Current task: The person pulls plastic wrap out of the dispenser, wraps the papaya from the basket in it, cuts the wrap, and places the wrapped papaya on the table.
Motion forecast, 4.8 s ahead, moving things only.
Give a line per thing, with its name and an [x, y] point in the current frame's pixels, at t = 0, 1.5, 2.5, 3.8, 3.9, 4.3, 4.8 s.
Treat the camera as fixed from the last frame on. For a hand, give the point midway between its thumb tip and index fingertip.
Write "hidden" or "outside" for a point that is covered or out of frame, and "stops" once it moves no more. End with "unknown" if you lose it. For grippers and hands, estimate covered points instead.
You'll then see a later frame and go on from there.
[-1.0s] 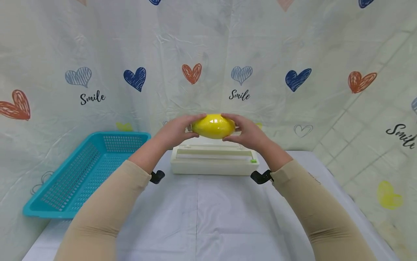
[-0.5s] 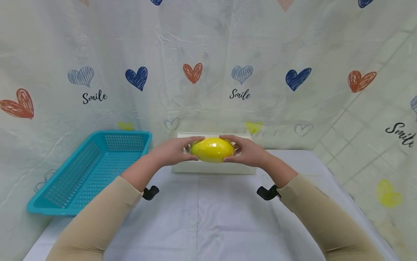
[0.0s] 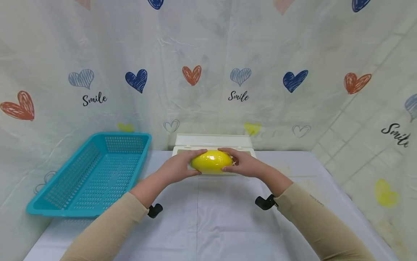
yellow papaya: [212, 162] [212, 142] [211, 122] [210, 174] [211, 179] [210, 186] [209, 183]
clear plastic wrap sheet: [212, 160] [212, 144] [211, 136] [210, 168] [211, 171] stops
left hand: [209, 163] [208, 147] [207, 127] [208, 173] [208, 176] [206, 182] [205, 180]
right hand: [225, 159] [226, 148] [226, 128] [226, 173] [226, 177] [225, 183] [224, 182]

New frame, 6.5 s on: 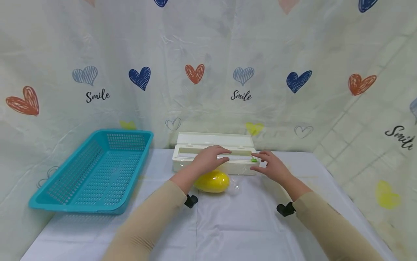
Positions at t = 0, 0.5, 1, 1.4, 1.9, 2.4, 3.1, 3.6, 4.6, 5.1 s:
green sliding cutter tab: [254, 160] [254, 160] [255, 160] [256, 160] [255, 161] [251, 161] [248, 160] stops
left hand: [236, 157] [252, 157] [259, 161] [260, 161] [258, 161] [253, 162] [250, 162] stops

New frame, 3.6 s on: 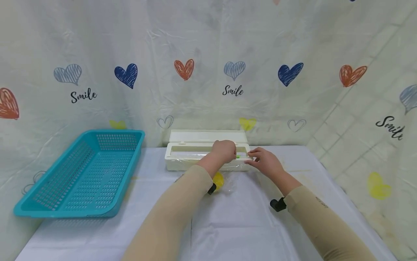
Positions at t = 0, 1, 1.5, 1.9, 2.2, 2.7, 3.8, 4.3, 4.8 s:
clear plastic wrap sheet: [227, 177] [227, 177] [227, 177] [227, 177] [227, 177] [227, 177] [227, 177] [207, 169] [207, 170]
green sliding cutter tab: [237, 157] [238, 156] [240, 156] [236, 156] [234, 156] [213, 156] hidden hidden hidden
left hand: [240, 158] [241, 158] [243, 158] [236, 157] [234, 157] [212, 156] [178, 156] [185, 159] [185, 160]

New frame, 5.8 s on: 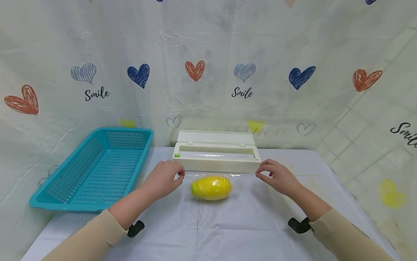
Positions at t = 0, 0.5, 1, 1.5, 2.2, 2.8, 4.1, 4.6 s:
clear plastic wrap sheet: [216, 180] [215, 188] [215, 190] [216, 189] [212, 185] [211, 187] [208, 194] [209, 197]
left hand: [188, 178] [188, 193] [190, 197] [192, 192] [209, 186] [207, 190] [209, 184] [206, 192]
right hand: [263, 177] [263, 184] [259, 188] [260, 186] [228, 182] [226, 180] [223, 185] [220, 186]

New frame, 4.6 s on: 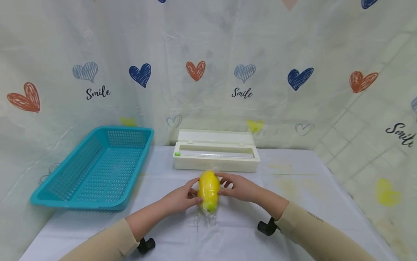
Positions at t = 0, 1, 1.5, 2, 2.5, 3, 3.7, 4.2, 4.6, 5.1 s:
left hand: [207, 191] [207, 212] [208, 211] [207, 208] [215, 207] [214, 204] [218, 206] [215, 201] [217, 197] [219, 190]
right hand: [220, 185] [221, 217] [221, 215] [224, 211] [224, 206] [225, 205] [223, 204] [221, 200] [221, 194] [224, 196]

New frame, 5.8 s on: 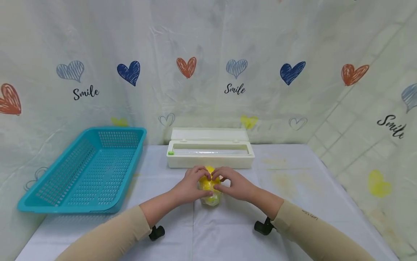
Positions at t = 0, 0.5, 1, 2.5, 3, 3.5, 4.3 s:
left hand: [217, 189] [217, 187] [214, 185] [203, 180] [202, 176] [211, 188] [213, 189]

